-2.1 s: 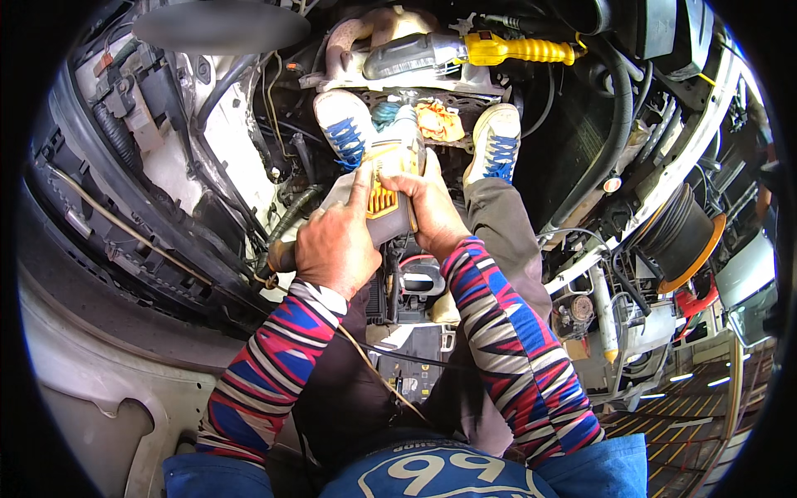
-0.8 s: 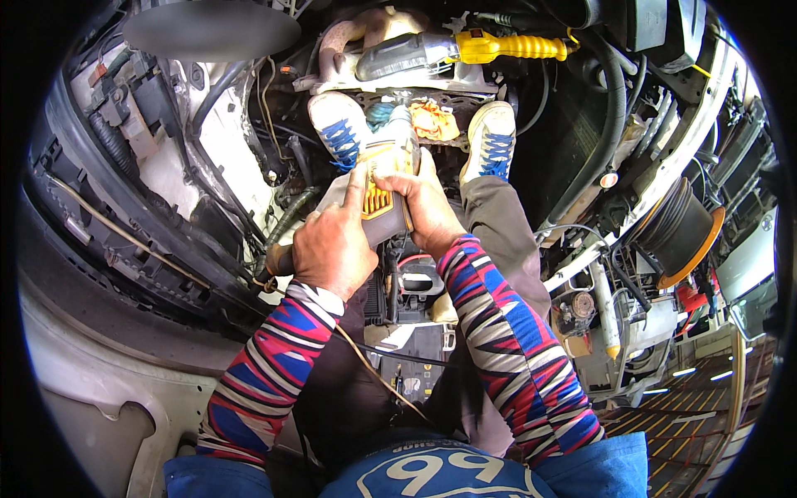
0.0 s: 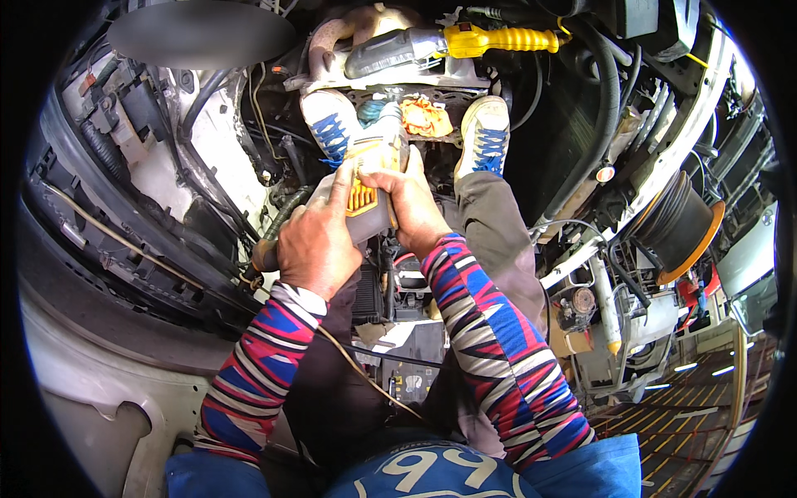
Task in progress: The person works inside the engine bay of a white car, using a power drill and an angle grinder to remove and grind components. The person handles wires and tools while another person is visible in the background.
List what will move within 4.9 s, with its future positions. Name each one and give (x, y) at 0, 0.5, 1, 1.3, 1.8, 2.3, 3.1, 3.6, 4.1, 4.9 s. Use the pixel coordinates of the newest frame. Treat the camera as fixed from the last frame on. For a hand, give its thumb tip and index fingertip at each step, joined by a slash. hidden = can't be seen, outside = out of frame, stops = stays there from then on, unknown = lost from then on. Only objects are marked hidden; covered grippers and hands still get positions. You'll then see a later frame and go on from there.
yellow and grey power drill: (371, 172) (361, 234) (344, 295) (338, 303) (340, 254) (334, 234) (407, 220) (412, 200) (386, 190) (369, 166)
metal air blow gun with red hose: hidden hidden (343, 130) (343, 130) (343, 130) (343, 130) (343, 130) (343, 130) (472, 107) (462, 167)
thin metal drill bit: hidden (394, 114) (352, 139) hidden hidden hidden (305, 186) (328, 164) (316, 148) (299, 122)
left hand: (338, 234)/(346, 156) (340, 242)/(324, 226) (322, 265)/(349, 261) (322, 270)/(344, 270) (320, 226)/(334, 224) (290, 217)/(318, 206) (389, 191)/(368, 188) (402, 160)/(374, 163) (389, 148)/(370, 162) (387, 126)/(349, 141)
right hand: (366, 174)/(390, 143) (354, 267)/(398, 201) (596, 314)/(575, 321) (566, 252)/(584, 244) (555, 222)/(587, 213) (565, 222)/(579, 210) (575, 217)/(584, 210) (592, 262)/(589, 250) (458, 147)/(461, 114) (451, 186)/(470, 157)

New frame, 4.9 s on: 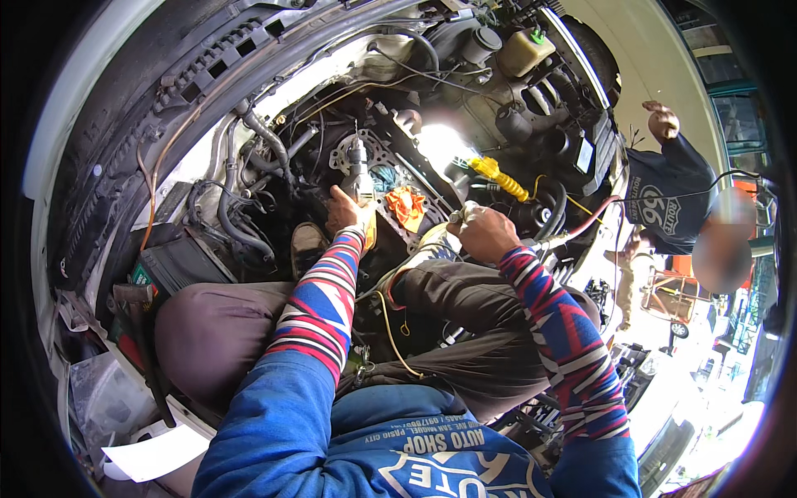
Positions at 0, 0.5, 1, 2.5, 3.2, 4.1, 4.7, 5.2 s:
metal air blow gun with red hose: (463, 217) (453, 234) (460, 229) (485, 277) (418, 250) (397, 246) (404, 272) (408, 272)
left hand: (374, 203)/(335, 188) (369, 200)/(330, 189) (451, 212)/(463, 212) (417, 206)/(420, 220) (408, 231)/(415, 215) (401, 209)/(404, 210) (407, 223)/(411, 227) (399, 231)/(396, 233)
right hand: (447, 225)/(464, 221) (450, 236)/(458, 237) (463, 269)/(463, 235) (513, 283)/(495, 259) (443, 257)/(443, 252) (421, 246)/(422, 247) (436, 277)/(430, 257) (432, 294)/(428, 265)

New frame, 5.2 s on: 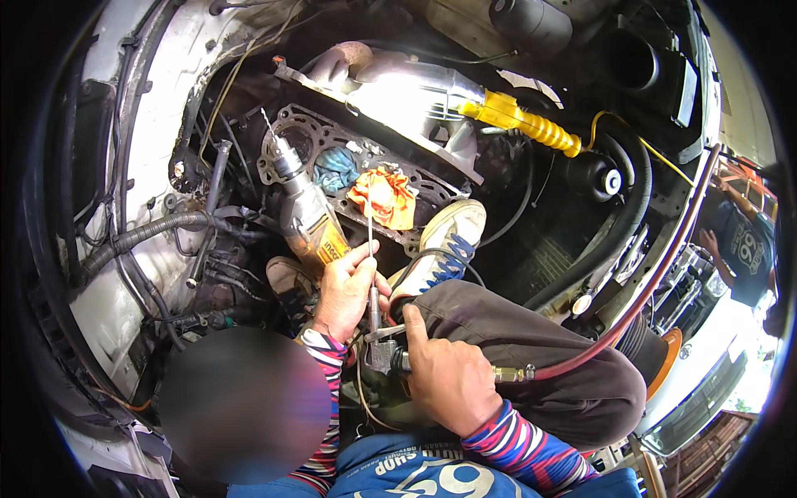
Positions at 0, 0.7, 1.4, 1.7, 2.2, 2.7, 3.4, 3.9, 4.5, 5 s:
metal air blow gun with red hose: (384, 351) outside (237, 481) (260, 451) (273, 391) (278, 384) (273, 390) (266, 385) stops
work lamp with yellow handle: (471, 106) (471, 106) (472, 94) (478, 133) (457, 126) (450, 132) (444, 138) (452, 134) (456, 136) (451, 132)
left hand: (374, 257)/(379, 245) (339, 452)/(356, 334) (273, 378)/(277, 352) (270, 325)/(302, 308) (276, 296)/(298, 291) (273, 295)/(295, 295) (276, 288)/(296, 289) (289, 279)/(303, 281) (286, 270)/(304, 272) (283, 274)/(303, 275)
right hand: (425, 361)/(418, 314) (348, 420)/(358, 327) (498, 125)/(497, 90) (483, 142)/(495, 94) (467, 138)/(465, 99) (462, 140)/(458, 103) (460, 144)/(456, 107) (473, 140)/(467, 96) (479, 149)/(475, 101) (468, 147)/(471, 100)

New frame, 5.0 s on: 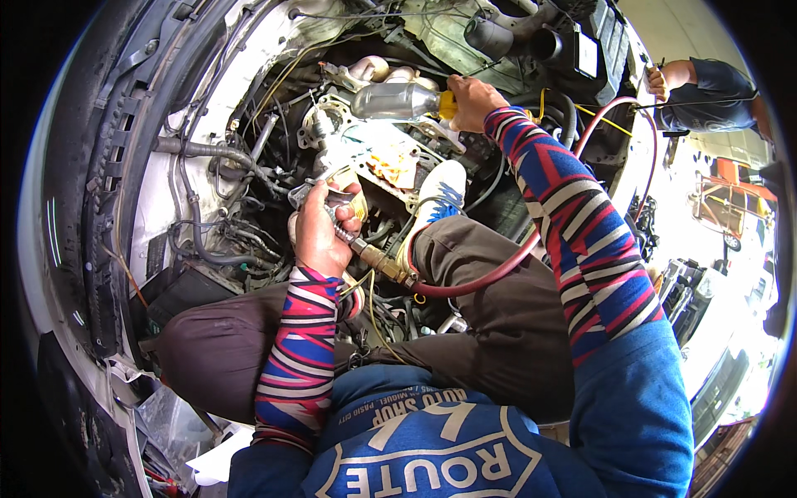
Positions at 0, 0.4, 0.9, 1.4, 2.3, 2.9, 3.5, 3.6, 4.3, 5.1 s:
yellow and grey power drill: (336, 172) (336, 172) (336, 172) (336, 172) (336, 172) (339, 179) (542, 485) outside (517, 466) outside
metal air blow gun with red hose: (311, 194) (319, 169) (352, 161) (440, 140) (450, 138) stops
work lamp with yellow handle: (441, 105) (450, 88) (461, 92) (460, 89) (460, 100) (453, 108) stops
chuck key on yellow cord: hidden hidden hidden hidden hidden hidden hidden hidden (353, 183) (406, 371)
thin metal drill bit: (313, 97) (313, 97) (313, 97) (313, 97) (313, 97) (308, 103) hidden hidden hidden outside
left hand: (321, 177)/(335, 181) (333, 147)/(348, 152) (362, 160)/(368, 147) (455, 152)/(463, 145) (458, 169)/(455, 178) (359, 184)/(317, 187) (514, 362)/(508, 293) (531, 399)/(528, 321) (386, 209)/(363, 189) (412, 389)/(408, 361)
right hand: (453, 121)/(454, 91) (459, 101)/(468, 76) (466, 109)/(477, 83) (466, 111)/(470, 83) (466, 122)/(465, 94) (496, 145)/(491, 116) (625, 332)/(605, 205) (645, 346)/(617, 236) (591, 457)/(604, 427) outside/(592, 473)

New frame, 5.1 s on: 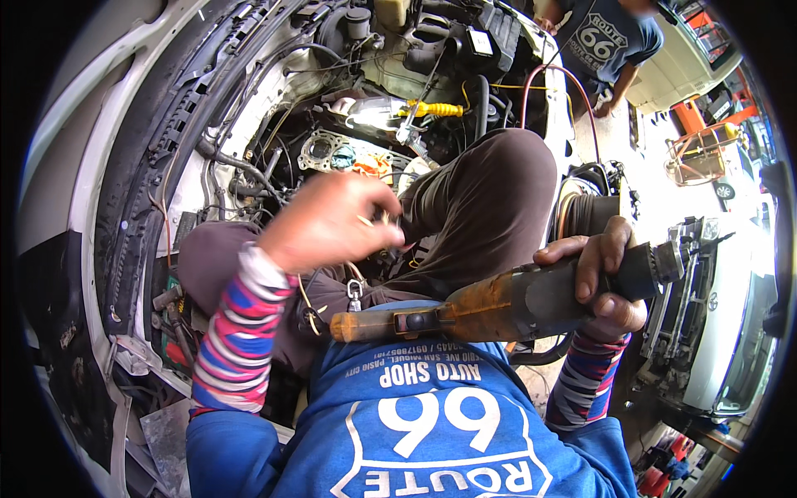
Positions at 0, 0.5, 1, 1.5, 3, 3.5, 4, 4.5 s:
yellow and grey power drill: (517, 303) (500, 266) (492, 239) (483, 241) (497, 260) (487, 249) (504, 256) (503, 246)
chuck key on yellow cord: (384, 220) (323, 118) (449, 82) (478, 125) (471, 109) (458, 109) (498, 132) (491, 135)
thin metal drill bit: (712, 242) (621, 141) (572, 94) (548, 76) (510, 70) (521, 79) (553, 100) (539, 94)
left hand: (392, 234)/(385, 217) (280, 136)/(310, 124) (453, 87)/(457, 80) (476, 109)/(459, 106) (530, 98)/(511, 102) (501, 101)/(498, 105) (505, 131)/(537, 123) (542, 116)/(544, 119)
right hand: (597, 304)/(610, 254) (565, 196)/(549, 174) (526, 152)/(515, 134) (497, 156)/(498, 110) (531, 126)/(507, 119) (515, 139)/(524, 112) (562, 153)/(541, 120) (553, 149)/(533, 113)

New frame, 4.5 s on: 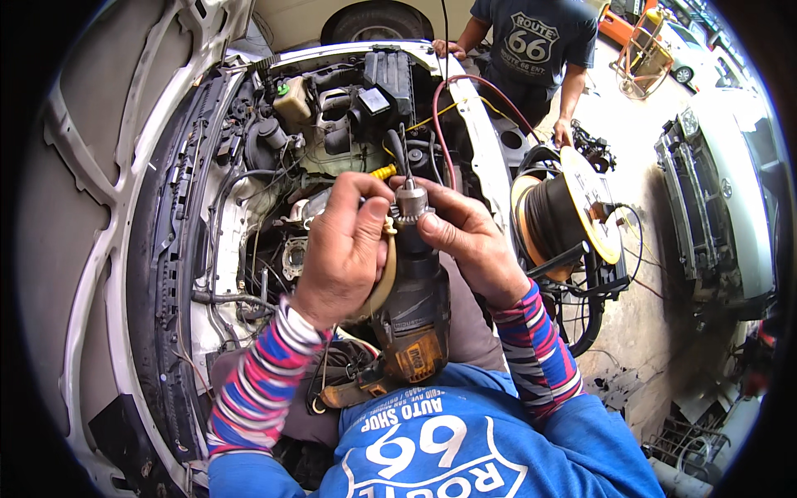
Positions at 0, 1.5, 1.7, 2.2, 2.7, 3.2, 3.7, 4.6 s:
chuck key on yellow cord: (390, 209) (468, 354) (468, 354) (468, 354) (468, 354) hidden hidden hidden
thin metal drill bit: (405, 152) (264, 206) (246, 251) (294, 247) (373, 240) (490, 233) hidden hidden
orange angle grinder with red disc and black cord: hidden (553, 312) (533, 334) (534, 344) (624, 328) (705, 230) (761, 243) (661, 261)
left hand: (384, 200)/(391, 198) (270, 238)/(299, 230) (257, 263)/(276, 278) (223, 280)/(256, 291) (501, 358)/(465, 342) (540, 340)/(488, 288) (403, 404)/(377, 365) (567, 286)/(527, 251)
right hand: (416, 216)/(398, 183) (551, 315)/(556, 316) (524, 342)/(548, 346) (525, 367)/(542, 358) (607, 372)/(602, 325) (731, 284)/(649, 127) (776, 253)/(735, 148) (619, 372)/(588, 213)

